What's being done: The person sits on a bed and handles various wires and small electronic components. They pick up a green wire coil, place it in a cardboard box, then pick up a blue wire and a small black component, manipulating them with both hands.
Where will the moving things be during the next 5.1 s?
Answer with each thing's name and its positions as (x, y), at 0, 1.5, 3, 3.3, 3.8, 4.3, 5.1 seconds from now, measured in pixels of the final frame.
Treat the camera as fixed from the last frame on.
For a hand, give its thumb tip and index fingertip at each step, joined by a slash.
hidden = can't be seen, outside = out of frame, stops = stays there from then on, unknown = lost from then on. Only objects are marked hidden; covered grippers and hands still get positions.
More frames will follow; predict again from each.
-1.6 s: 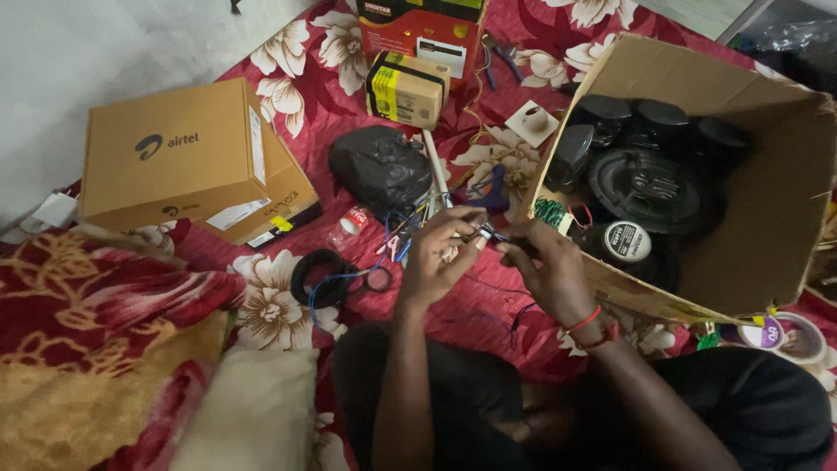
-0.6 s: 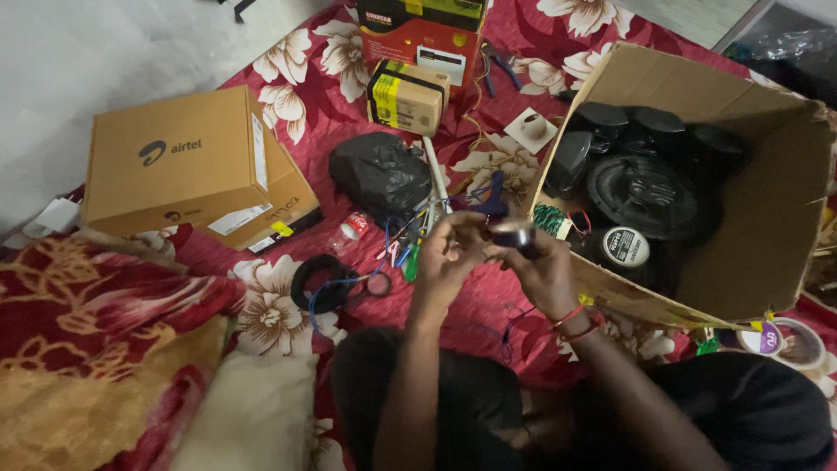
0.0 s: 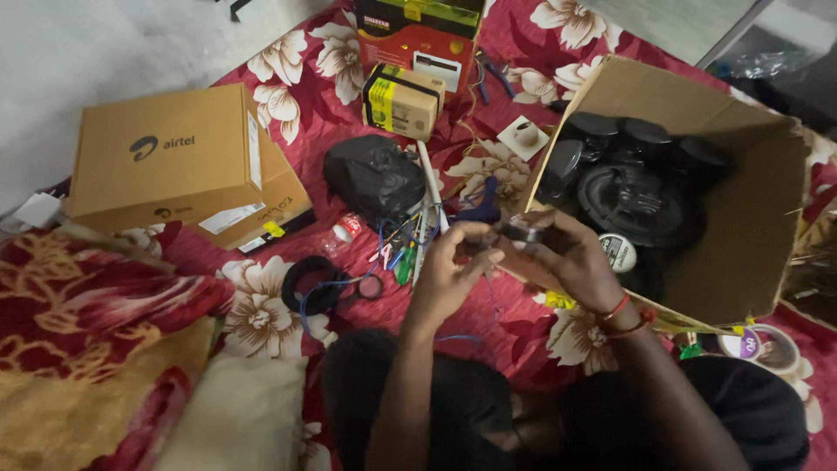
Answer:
black electrical tape roll: (518, 232) (518, 232) (524, 246) (512, 235) (503, 261) (487, 218) (473, 219)
thin blue wire: (492, 249) (512, 252) (497, 244) (505, 258) (486, 246) (506, 241) (490, 217)
left hand: (496, 254)/(492, 239) (492, 264)/(504, 249) (488, 243)/(498, 245) (501, 257)/(510, 254) (489, 239)/(495, 237) (501, 246)/(508, 244) (505, 244)/(488, 228)
right hand: (521, 242)/(516, 224) (550, 236)/(498, 201) (545, 248)/(527, 251) (524, 239)/(505, 234) (522, 262)/(513, 268) (531, 191)/(495, 190) (504, 225)/(504, 216)

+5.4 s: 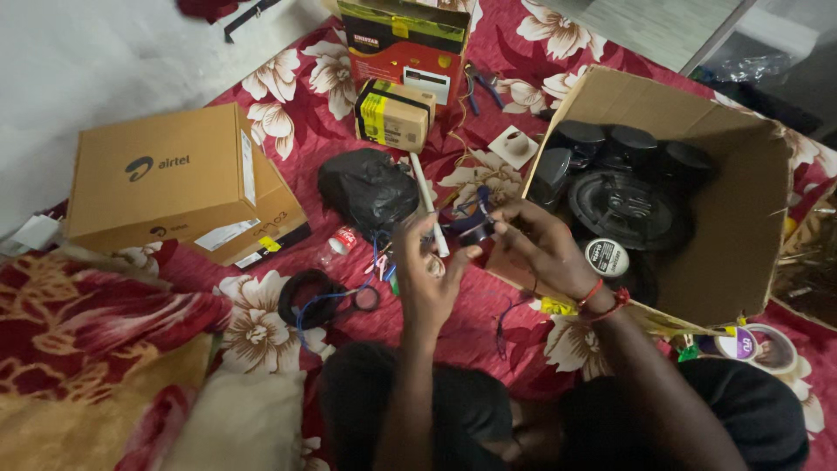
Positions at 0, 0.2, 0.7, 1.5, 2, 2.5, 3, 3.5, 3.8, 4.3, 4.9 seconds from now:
black electrical tape roll: (471, 233) (456, 241) (471, 243) (483, 248) (474, 241) (484, 246) (480, 262) (482, 248) (484, 232) (482, 232) (467, 253)
thin blue wire: (480, 225) (476, 234) (480, 231) (494, 246) (477, 266) (496, 232) (489, 253) (498, 248) (496, 230) (495, 230) (474, 244)
left hand: (468, 253)/(433, 228) (467, 238)/(465, 233) (481, 254)/(458, 233) (482, 272)/(468, 233) (431, 274)/(457, 213) (495, 268)/(471, 235) (477, 253)/(471, 234) (486, 269)/(470, 231) (480, 243)/(481, 225) (477, 242)/(476, 225) (465, 250)/(470, 239)
right hand: (498, 232)/(490, 220) (490, 247)/(487, 222) (498, 240)/(495, 225) (498, 252)/(496, 243) (495, 271)/(488, 270) (505, 237)/(503, 222) (491, 273)/(483, 261) (504, 248)/(503, 251) (508, 239)/(511, 230) (502, 242)/(505, 231) (484, 272)/(474, 258)

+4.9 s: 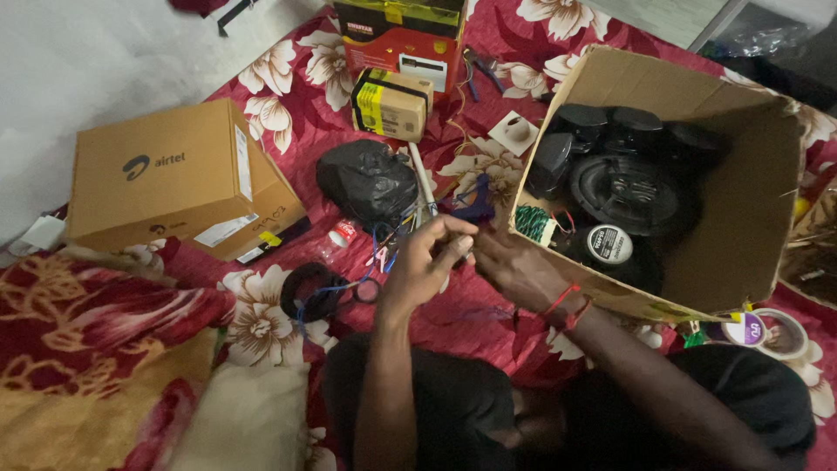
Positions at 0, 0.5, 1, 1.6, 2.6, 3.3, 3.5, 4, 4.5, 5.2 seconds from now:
black electrical tape roll: (468, 245) (472, 246) (474, 263) (485, 241) (481, 269) (497, 247) (501, 250) (498, 247) (514, 244) (498, 268)
thin blue wire: (476, 235) (483, 255) (485, 248) (500, 237) (471, 251) (499, 235) (501, 238) (485, 236) (502, 235) (494, 246)
left hand: (465, 242)/(471, 231) (451, 247)/(463, 209) (464, 257)/(450, 191) (477, 264)/(465, 193) (453, 244)/(457, 214) (484, 239)/(487, 221) (481, 240)/(486, 227) (487, 243)/(488, 229) (497, 240)/(493, 232) (482, 247)/(488, 241)
right hand: (487, 264)/(477, 250) (489, 265)/(489, 260) (493, 272)/(492, 257) (514, 245)/(516, 244) (498, 264)/(495, 253) (521, 244)/(516, 232) (523, 247)/(519, 233) (500, 274)/(521, 223) (507, 261)/(525, 236) (539, 281)/(511, 273)

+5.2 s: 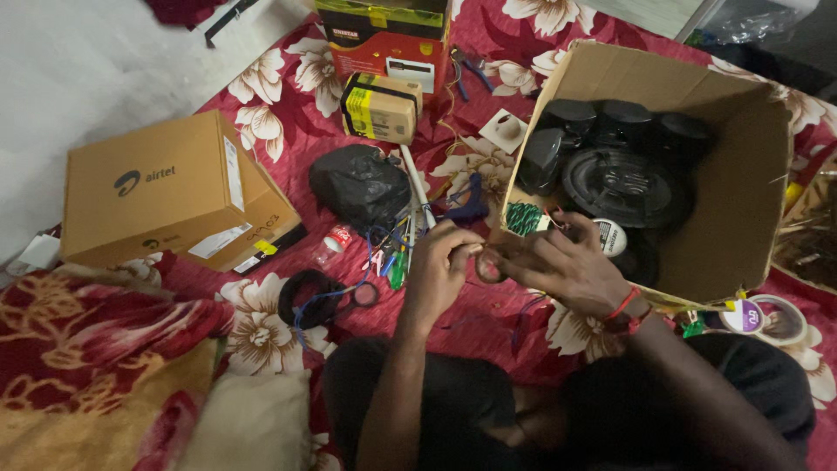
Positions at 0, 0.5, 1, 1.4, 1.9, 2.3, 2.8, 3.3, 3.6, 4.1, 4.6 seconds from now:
black electrical tape roll: (490, 266) (505, 260) (494, 240) (490, 248) (481, 237) (491, 247) (507, 219) (488, 253) (484, 252) (528, 239) (505, 272)
thin blue wire: (485, 245) (487, 253) (502, 245) (496, 227) (484, 226) (485, 231) (494, 241) (487, 232) (480, 229) (504, 251) (507, 245)
left hand: (473, 246)/(479, 240) (473, 252)/(486, 243) (467, 240)/(476, 229) (456, 239)/(477, 220) (454, 229)/(471, 216) (467, 238)/(481, 218) (475, 246)/(489, 235) (459, 242)/(475, 220) (460, 233)/(470, 228) (486, 259)/(498, 245) (474, 250)/(496, 233)
right hand: (532, 277)/(504, 271) (521, 265)/(515, 241) (508, 244)/(501, 232) (499, 256)/(495, 262) (492, 269)/(511, 250) (499, 269)/(522, 244) (568, 234)/(551, 195) (508, 278)/(512, 217) (513, 258)/(499, 226) (529, 232)/(537, 212) (504, 277)/(528, 193)

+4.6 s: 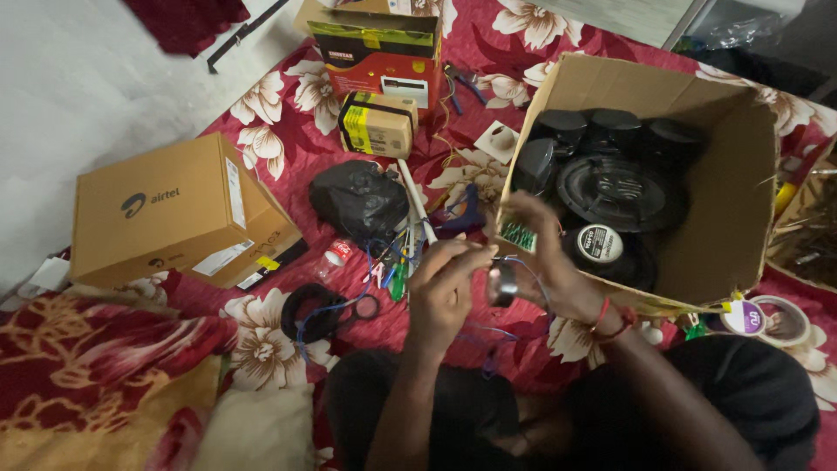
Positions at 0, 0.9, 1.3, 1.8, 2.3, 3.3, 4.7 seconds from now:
black electrical tape roll: (501, 284) (487, 264) (500, 264) (508, 252) (506, 265) (520, 261) (512, 270)
thin blue wire: (501, 258) (485, 247) (481, 249) (507, 272) (490, 252) (499, 253) (496, 255)
left hand: (470, 263)/(490, 246) (467, 254)/(472, 244) (460, 262)/(468, 245) (470, 273)/(489, 260) (470, 261)/(473, 249) (480, 265)/(494, 247) (474, 280)/(487, 248)
right hand: (500, 289)/(520, 206) (494, 292)/(508, 258) (530, 279)/(536, 263) (543, 273)/(534, 228) (506, 293)/(528, 231) (541, 274)/(531, 263) (522, 285)/(540, 247)

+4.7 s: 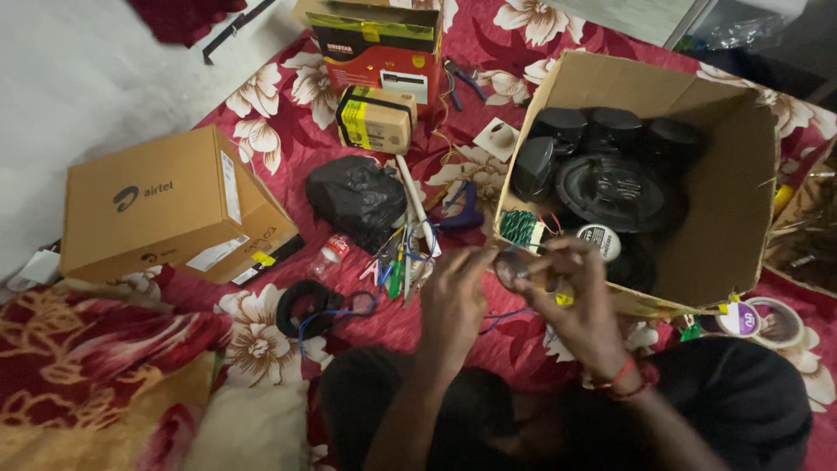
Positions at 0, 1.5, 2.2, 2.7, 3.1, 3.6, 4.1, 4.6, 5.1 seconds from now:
black electrical tape roll: (513, 270) (523, 278) (540, 249) (536, 264) (501, 267) (507, 269) (533, 248) (521, 280) (513, 273)
thin blue wire: (497, 254) (507, 257) (525, 276) (530, 281) (502, 250) (500, 250) (509, 261) (520, 261) (499, 257)
left hand: (474, 279)/(488, 247) (480, 270)/(495, 248) (507, 276)/(509, 260) (514, 278)/(528, 275) (474, 263)/(493, 240) (486, 261)/(491, 247) (485, 274)/(501, 255) (486, 275)/(509, 258) (479, 263)/(490, 249)
right hand: (523, 285)/(542, 247) (548, 309)/(566, 276) (573, 267)/(563, 195) (582, 249)/(556, 215) (574, 280)/(599, 244) (514, 295)/(538, 275) (594, 270)/(593, 243) (545, 285)/(537, 241) (518, 304)/(538, 267)

